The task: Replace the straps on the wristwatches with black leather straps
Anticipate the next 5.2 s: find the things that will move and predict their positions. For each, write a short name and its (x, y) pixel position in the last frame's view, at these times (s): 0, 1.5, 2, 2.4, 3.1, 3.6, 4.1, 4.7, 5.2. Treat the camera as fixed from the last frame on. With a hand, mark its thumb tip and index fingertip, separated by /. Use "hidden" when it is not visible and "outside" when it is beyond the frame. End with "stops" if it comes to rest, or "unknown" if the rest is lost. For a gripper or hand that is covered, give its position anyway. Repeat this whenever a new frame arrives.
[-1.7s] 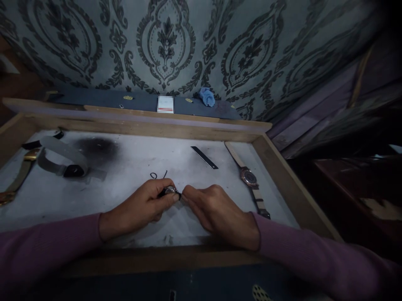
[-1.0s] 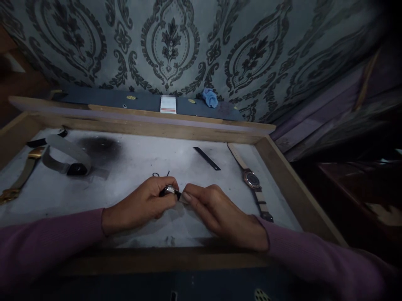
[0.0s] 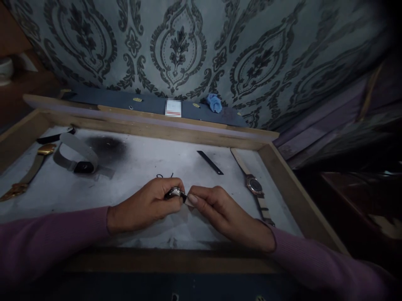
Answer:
left hand: (179, 202)/(181, 208) (180, 209)/(178, 212) (187, 206)/(182, 214) (187, 204)/(177, 213) (187, 205)/(176, 211) (189, 203)/(180, 211) (189, 201)/(179, 210) stops
right hand: (188, 197)/(202, 214) (188, 205)/(202, 220) (191, 202)/(200, 215) (192, 203)/(206, 215) (190, 204)/(203, 216) (191, 197)/(197, 214) stops

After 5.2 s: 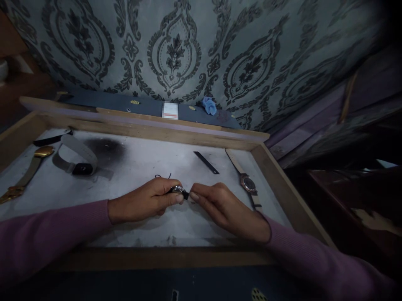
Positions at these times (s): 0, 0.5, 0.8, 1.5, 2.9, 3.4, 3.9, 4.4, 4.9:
right hand: (190, 196)/(198, 209) (189, 195)/(198, 209) (188, 196)/(194, 208) (193, 198)/(192, 199) (192, 195)/(201, 208) (192, 195)/(203, 209) (192, 194)/(206, 208) (193, 190)/(202, 208) (194, 190)/(202, 207)

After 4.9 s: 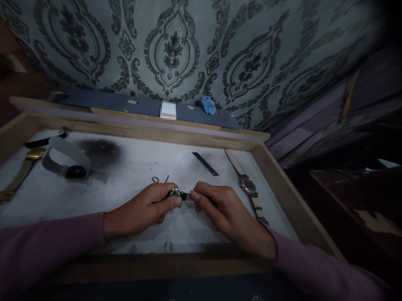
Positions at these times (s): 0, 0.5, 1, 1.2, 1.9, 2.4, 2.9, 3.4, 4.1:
right hand: (191, 194)/(200, 212) (192, 198)/(208, 215) (191, 196)/(207, 214) (191, 197)/(208, 214) (189, 195)/(200, 213) (188, 195)/(199, 215) (188, 191)/(198, 210) (189, 194)/(200, 213) (186, 201)/(203, 214)

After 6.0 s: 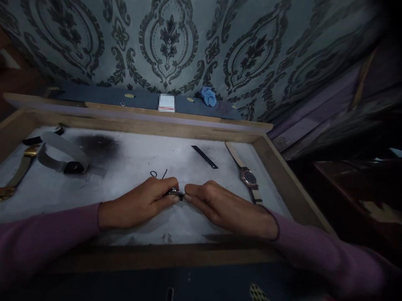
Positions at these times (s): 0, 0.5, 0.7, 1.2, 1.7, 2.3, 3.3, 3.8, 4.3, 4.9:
small silver wristwatch with black strap: (173, 191) (173, 186) (173, 185) (173, 186) (176, 178) stops
thin metal strap tool: (183, 194) (184, 190) (184, 189) (184, 189) (189, 182) (189, 182) stops
left hand: (179, 196)/(172, 204) (180, 191)/(176, 199) (180, 191)/(176, 199) (180, 190)/(176, 200) (187, 182)/(181, 190) (185, 181)/(182, 190) (184, 182)/(180, 189) (182, 184)/(181, 189) (183, 184)/(182, 188) (186, 182)/(182, 189)
right hand: (186, 198)/(197, 209) (186, 192)/(197, 204) (185, 191)/(198, 204) (184, 190)/(199, 204) (190, 184)/(205, 198) (192, 185)/(205, 198) (188, 184)/(205, 196) (188, 185)/(203, 197) (189, 184)/(203, 197) (191, 182)/(206, 195)

